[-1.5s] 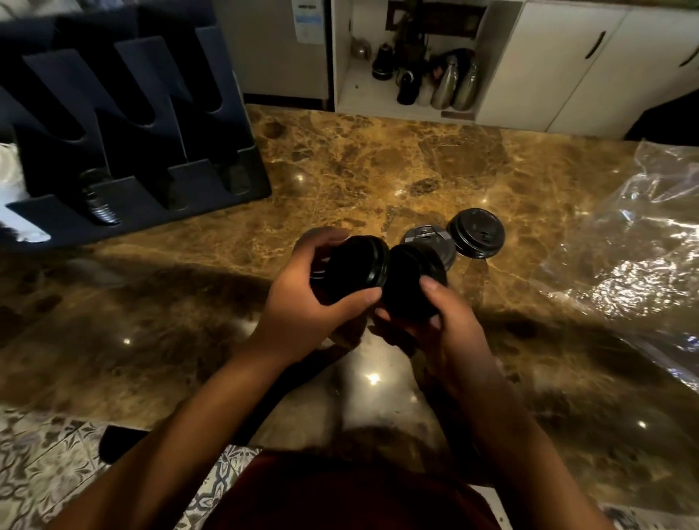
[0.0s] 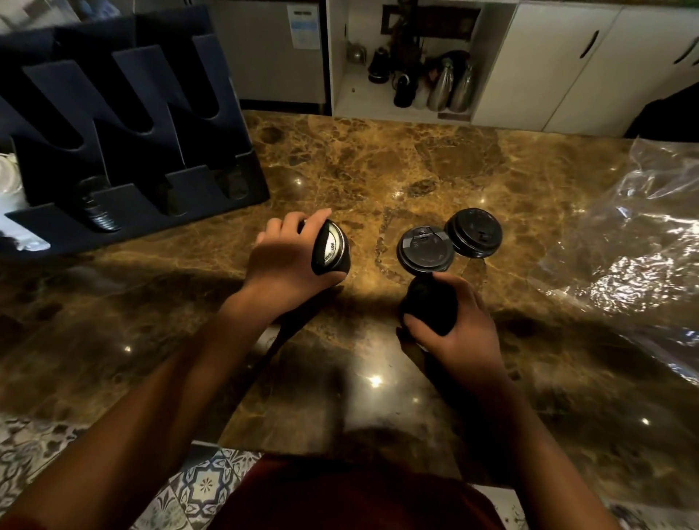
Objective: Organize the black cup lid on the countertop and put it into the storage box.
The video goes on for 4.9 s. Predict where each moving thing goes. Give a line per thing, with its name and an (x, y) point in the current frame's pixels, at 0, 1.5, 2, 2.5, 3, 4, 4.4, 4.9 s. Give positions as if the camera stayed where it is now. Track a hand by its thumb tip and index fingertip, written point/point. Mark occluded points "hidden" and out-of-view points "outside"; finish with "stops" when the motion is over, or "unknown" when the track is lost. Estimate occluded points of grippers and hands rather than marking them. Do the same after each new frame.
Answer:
stack of black cup lids: (430, 304) (414, 245) (409, 213) (422, 225) (425, 240) (424, 250) (424, 256) (375, 232)
stack of black cup lids: (474, 233) (471, 232) (467, 224) (445, 250) (439, 258) hidden hidden hidden
left hand: (341, 279)/(320, 210) (424, 274)/(412, 211) (429, 239)/(402, 181) (438, 249)/(418, 193) (435, 266)/(420, 208) (430, 268)/(407, 225) (434, 281)/(405, 229) (396, 263)/(343, 196)
right hand: (406, 321)/(429, 279) (453, 252)/(493, 199) (450, 242)/(489, 187) (418, 270)/(441, 207) (417, 281)/(451, 206) (444, 258)/(441, 232) (442, 266)/(446, 225) (398, 227)/(392, 198)

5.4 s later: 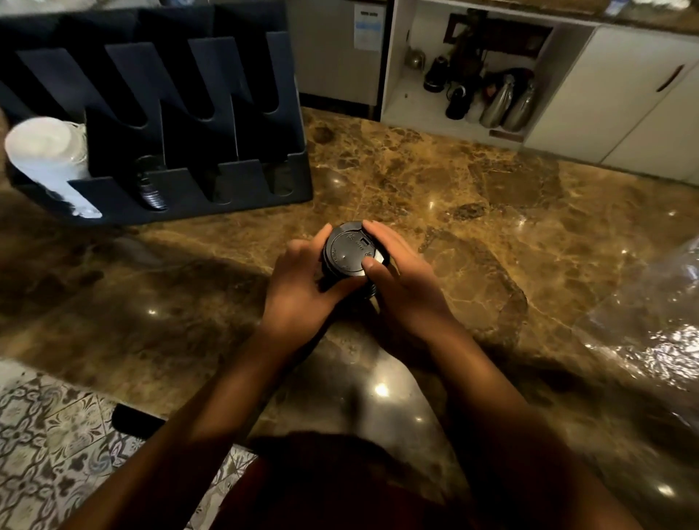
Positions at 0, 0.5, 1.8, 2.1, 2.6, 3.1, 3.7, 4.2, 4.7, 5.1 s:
stack of black cup lids: (353, 254) (352, 258) (379, 295) (387, 303) (381, 323) (279, 273) (106, 196) (42, 124) (77, 102) (85, 107)
left hand: (365, 276)/(328, 226) (366, 277)/(332, 229) (391, 317)/(376, 260) (398, 289)/(382, 271) (384, 296)/(381, 273) (266, 251)/(262, 219) (87, 192)/(83, 147) (25, 136)/(14, 85) (70, 121)/(68, 73) (85, 134)/(70, 81)
right hand: (366, 258)/(366, 225) (364, 264)/(365, 224) (402, 301)/(417, 268) (407, 303)/(413, 272) (407, 317)/(425, 278) (299, 273)/(322, 220) (120, 208)/(134, 152) (67, 139)/(94, 91) (93, 120)/(103, 69) (94, 106)/(106, 67)

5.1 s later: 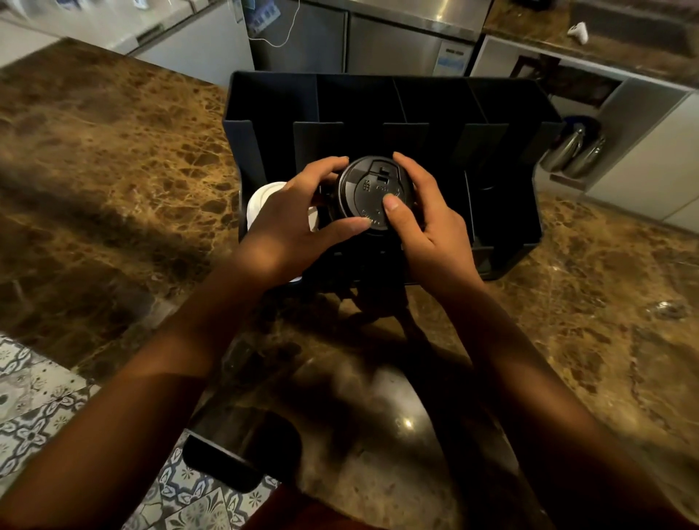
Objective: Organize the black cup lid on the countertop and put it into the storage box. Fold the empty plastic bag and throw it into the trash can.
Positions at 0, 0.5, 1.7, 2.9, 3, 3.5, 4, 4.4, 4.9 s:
stack of black cup lids: (375, 193) (375, 196) (360, 216) (366, 212) (366, 212) (366, 212) hidden hidden hidden
left hand: (368, 222)/(345, 158) (369, 226)/(353, 157) (355, 223)/(338, 169) (367, 212)/(344, 158) (381, 213)/(359, 155) (619, 343)/(585, 245) outside outside outside
right hand: (391, 196)/(400, 153) (393, 195)/(399, 154) (374, 210)/(375, 182) (381, 225)/(397, 182) (401, 228)/(416, 182) (638, 308)/(676, 248) outside outside outside

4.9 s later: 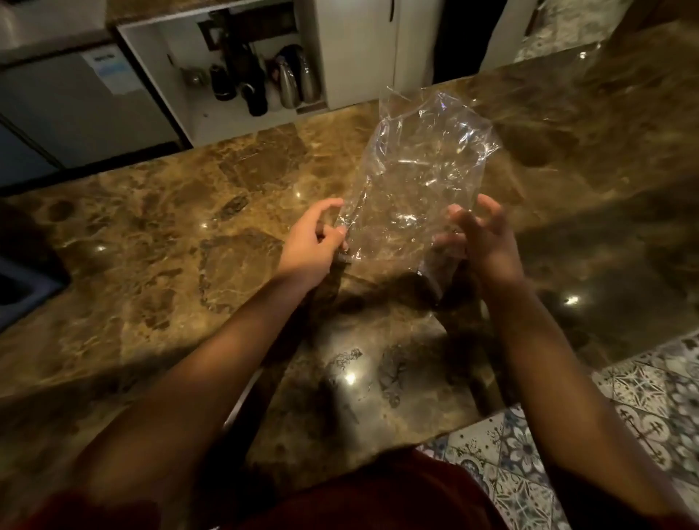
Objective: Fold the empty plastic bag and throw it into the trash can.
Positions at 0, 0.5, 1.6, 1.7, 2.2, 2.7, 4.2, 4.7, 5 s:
clear plastic bag: (415, 188) (322, 267) (294, 293) (292, 296) (288, 294) (285, 263) (276, 283) (260, 259) (249, 256)
left hand: (342, 228)/(343, 205) (218, 319)/(207, 292) (183, 183)/(207, 192) (183, 185)/(207, 194) (160, 206)/(167, 199) (149, 207)/(141, 209) (165, 266)/(136, 211) (128, 220)/(100, 179) (102, 204)/(66, 161)
right hand: (450, 212)/(464, 201) (366, 252)/(386, 222) (318, 175)/(324, 186) (317, 174)/(315, 190) (305, 211)/(306, 176) (317, 227)/(295, 219) (294, 230)/(277, 211) (304, 199)/(308, 168) (259, 223)/(283, 126)

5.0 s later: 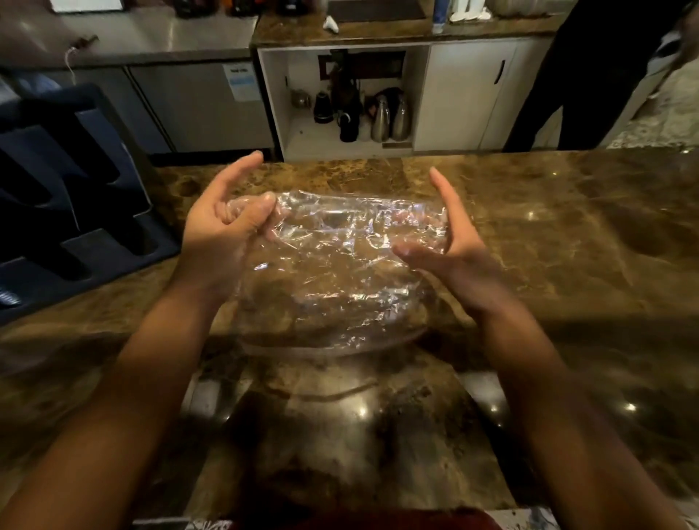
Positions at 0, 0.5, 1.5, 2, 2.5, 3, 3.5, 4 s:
clear plastic bag: (341, 268) (351, 279) (141, 376) outside outside outside outside outside
left hand: (269, 195)/(255, 155) (284, 265)/(268, 238) (13, 404)/(4, 368) outside outside outside outside outside
right hand: (391, 243)/(432, 165) (428, 241)/(413, 218) (219, 331)/(176, 341) outside outside outside outside outside

